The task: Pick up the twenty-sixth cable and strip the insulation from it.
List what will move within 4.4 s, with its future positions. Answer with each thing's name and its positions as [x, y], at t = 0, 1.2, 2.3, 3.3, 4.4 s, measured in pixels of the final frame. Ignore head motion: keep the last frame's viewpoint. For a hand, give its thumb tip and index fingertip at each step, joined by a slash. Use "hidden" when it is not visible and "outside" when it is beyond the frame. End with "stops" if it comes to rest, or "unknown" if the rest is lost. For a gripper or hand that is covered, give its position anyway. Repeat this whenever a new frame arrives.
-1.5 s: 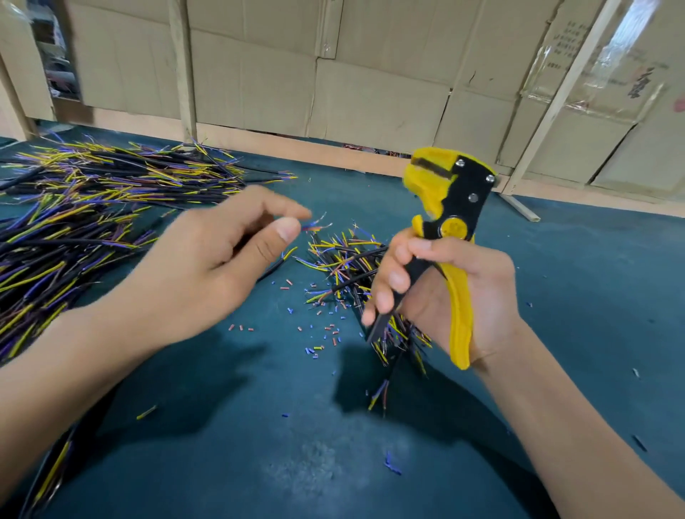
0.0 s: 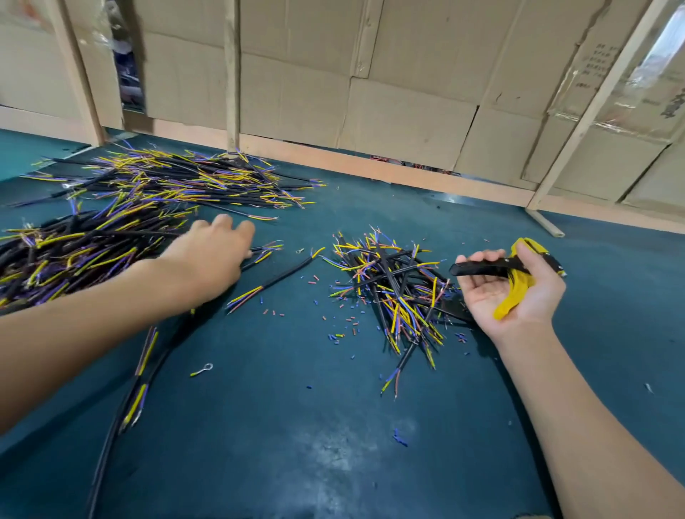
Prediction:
yellow and black wire stripper: [520, 273] [447, 238] [486, 238] [421, 250] [400, 264]
short black three-core cable: hidden [349, 236] [366, 239] [326, 183] [273, 165]
left hand: [242, 250]/[233, 242] [336, 231]/[355, 223] [324, 252]/[328, 248] [343, 244]/[351, 238] [329, 205]/[327, 225]
right hand: [512, 243]/[500, 253] [379, 250]/[383, 247] [421, 232]/[433, 235] [364, 269]/[361, 262] [357, 274]/[341, 295]

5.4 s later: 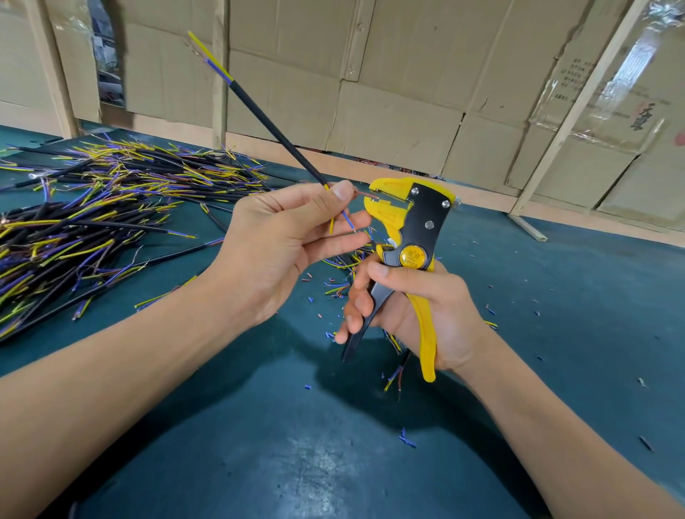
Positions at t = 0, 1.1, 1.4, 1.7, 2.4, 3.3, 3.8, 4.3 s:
yellow and black wire stripper: [412, 257] [427, 249] [407, 261] stops
short black three-core cable: [278, 135] [265, 133] [246, 147] [241, 158] [254, 166] stops
left hand: [344, 195]/[352, 204] [339, 180]/[346, 195] [328, 170]/[335, 180] [323, 168]/[332, 177] [339, 179]/[347, 189] [344, 186]/[353, 201] [345, 191]/[353, 210] [343, 190]/[351, 209]
right hand: [363, 272]/[352, 290] [373, 267]/[371, 288] [357, 284]/[350, 296] [357, 282]/[346, 298] [356, 283]/[342, 300] [348, 289]/[352, 298] [347, 291]/[351, 300] [351, 293]/[353, 304]

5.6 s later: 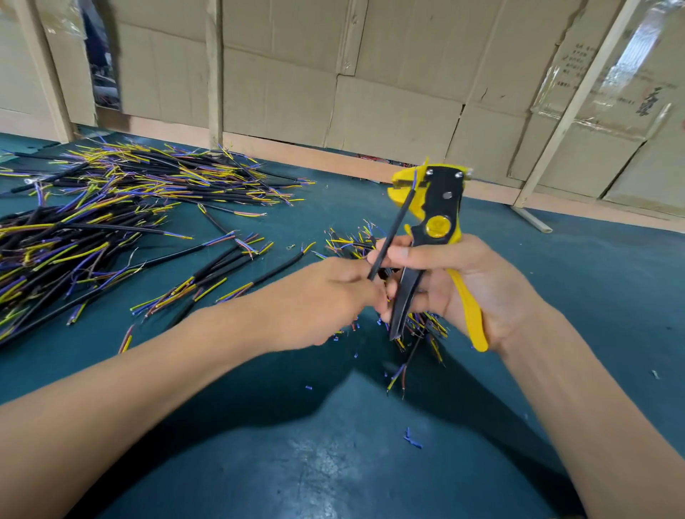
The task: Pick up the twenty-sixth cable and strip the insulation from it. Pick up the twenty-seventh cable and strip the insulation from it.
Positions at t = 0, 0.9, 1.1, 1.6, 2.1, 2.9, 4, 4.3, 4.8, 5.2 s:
yellow and black wire stripper: [437, 227] [483, 235] [487, 235] [493, 231] [494, 230] [454, 218] [451, 229] [408, 252] [404, 262] [402, 267]
short black three-core cable: hidden hidden hidden hidden hidden [322, 225] [317, 238] [301, 206] [292, 197] [301, 205]
left hand: [377, 294]/[383, 316] [236, 251]/[205, 248] [231, 248]/[218, 246] [199, 238]/[204, 219] [207, 244]/[204, 240] [350, 215]/[342, 206] [351, 231]/[345, 225] [326, 194]/[322, 198] [318, 181]/[315, 185] [330, 189]/[327, 195]
right hand: [388, 261]/[371, 259] [440, 237]/[438, 247] [447, 232]/[447, 240] [455, 228]/[452, 235] [453, 228]/[450, 239] [393, 229]/[380, 225] [394, 234]/[392, 240] [356, 273]/[343, 289] [350, 283]/[345, 296] [346, 285]/[348, 302]

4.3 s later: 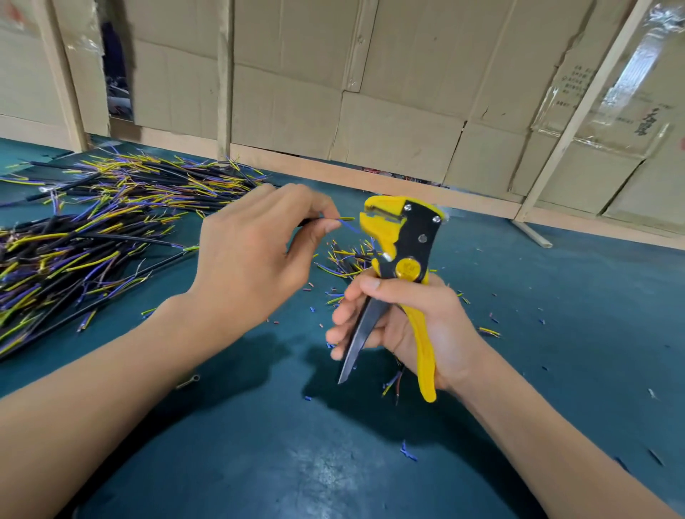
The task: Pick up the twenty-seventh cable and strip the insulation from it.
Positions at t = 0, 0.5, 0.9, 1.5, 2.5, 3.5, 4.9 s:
yellow and black wire stripper: [407, 269] [403, 277] [401, 283] [404, 286] [405, 278] [404, 284] [406, 288]
short black three-core cable: [305, 222] [296, 214] [306, 222] [309, 229] [317, 230] [287, 212] [300, 225]
left hand: [329, 211]/[325, 214] [322, 199]/[319, 202] [333, 206]/[330, 212] [337, 204]/[338, 215] [325, 204]/[329, 218] [319, 199]/[317, 208] [340, 203]/[340, 218]
right hand: [357, 288]/[344, 303] [351, 296]/[346, 309] [347, 298]/[348, 315] [350, 304]/[356, 322] [356, 305]/[373, 321] [349, 305]/[355, 319] [355, 310]/[362, 327]

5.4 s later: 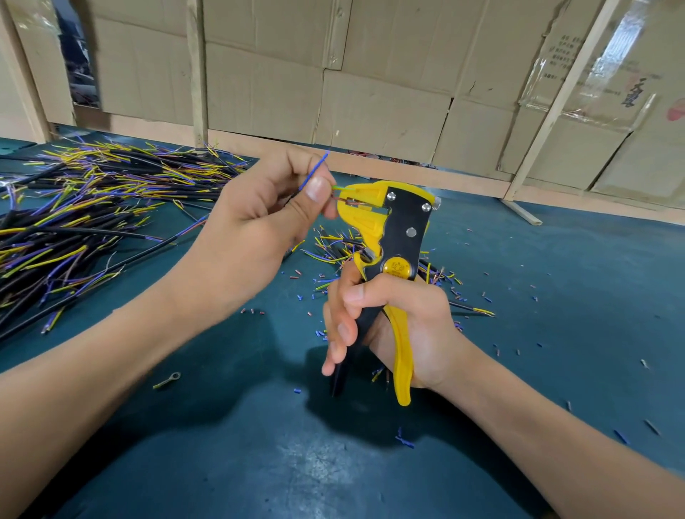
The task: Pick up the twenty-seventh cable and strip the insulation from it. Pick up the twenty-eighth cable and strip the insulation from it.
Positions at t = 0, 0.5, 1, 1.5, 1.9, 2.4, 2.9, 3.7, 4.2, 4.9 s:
yellow and black wire stripper: [396, 269] [403, 265] [403, 262] [410, 243] [424, 240] [421, 244] [380, 255] [371, 254] [454, 224] [459, 245]
short black three-core cable: [284, 203] [280, 222] [266, 249] [264, 240] [284, 242] [302, 285] [282, 266] [289, 240] [394, 217] hidden
left hand: [325, 183]/[331, 196] [328, 180]/[328, 190] [268, 148]/[275, 160] [299, 156]/[298, 173] [330, 204]/[330, 215] [330, 216]/[337, 237] [307, 214]/[316, 211] [271, 152]/[323, 194] [229, 222]/[203, 212] [234, 254]/[212, 261]
right hand: [341, 301]/[354, 313] [353, 300]/[367, 313] [355, 298]/[370, 308] [349, 247]/[330, 260] [355, 239]/[345, 253] [352, 253]/[341, 263] [320, 260]/[324, 288] [314, 291]/[309, 279] [413, 240]/[416, 237] [416, 262]/[426, 264]

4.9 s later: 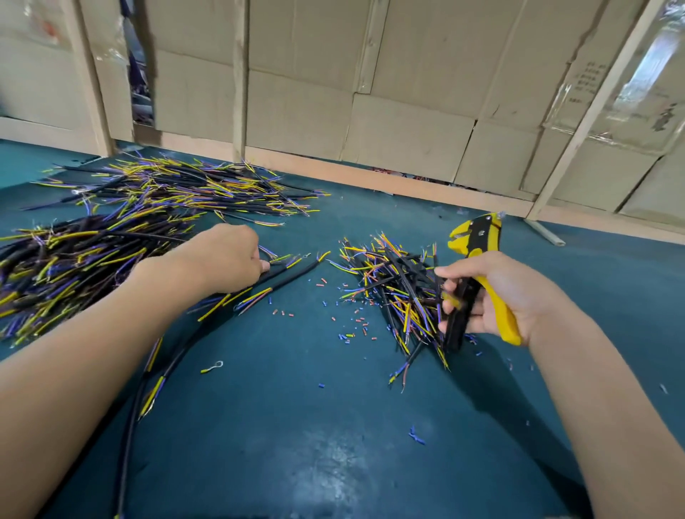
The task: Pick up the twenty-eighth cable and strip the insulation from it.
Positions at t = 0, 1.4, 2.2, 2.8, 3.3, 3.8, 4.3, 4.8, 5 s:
yellow and black wire stripper: [475, 262] [347, 245] [358, 258] [335, 259] [337, 259] [347, 254] [402, 219] [412, 212] [446, 204]
short black three-core cable: hidden [273, 220] [260, 278] [249, 263] [280, 269] [266, 230] [288, 233] [303, 275] [346, 251]
left hand: [266, 261]/[247, 266] [263, 177]/[264, 171] [267, 296]/[287, 254] [249, 263]/[242, 237] [298, 271]/[293, 261] [282, 222]/[277, 223] [314, 222]/[311, 236] [334, 257]/[339, 254] [322, 273]/[332, 290]
right hand: [434, 276]/[443, 279] [313, 275]/[301, 265] [327, 279]/[325, 282] [306, 280]/[300, 292] [308, 279]/[303, 290] [320, 262]/[310, 278] [347, 244]/[353, 230] [355, 240]/[367, 223] [383, 222]/[398, 208]

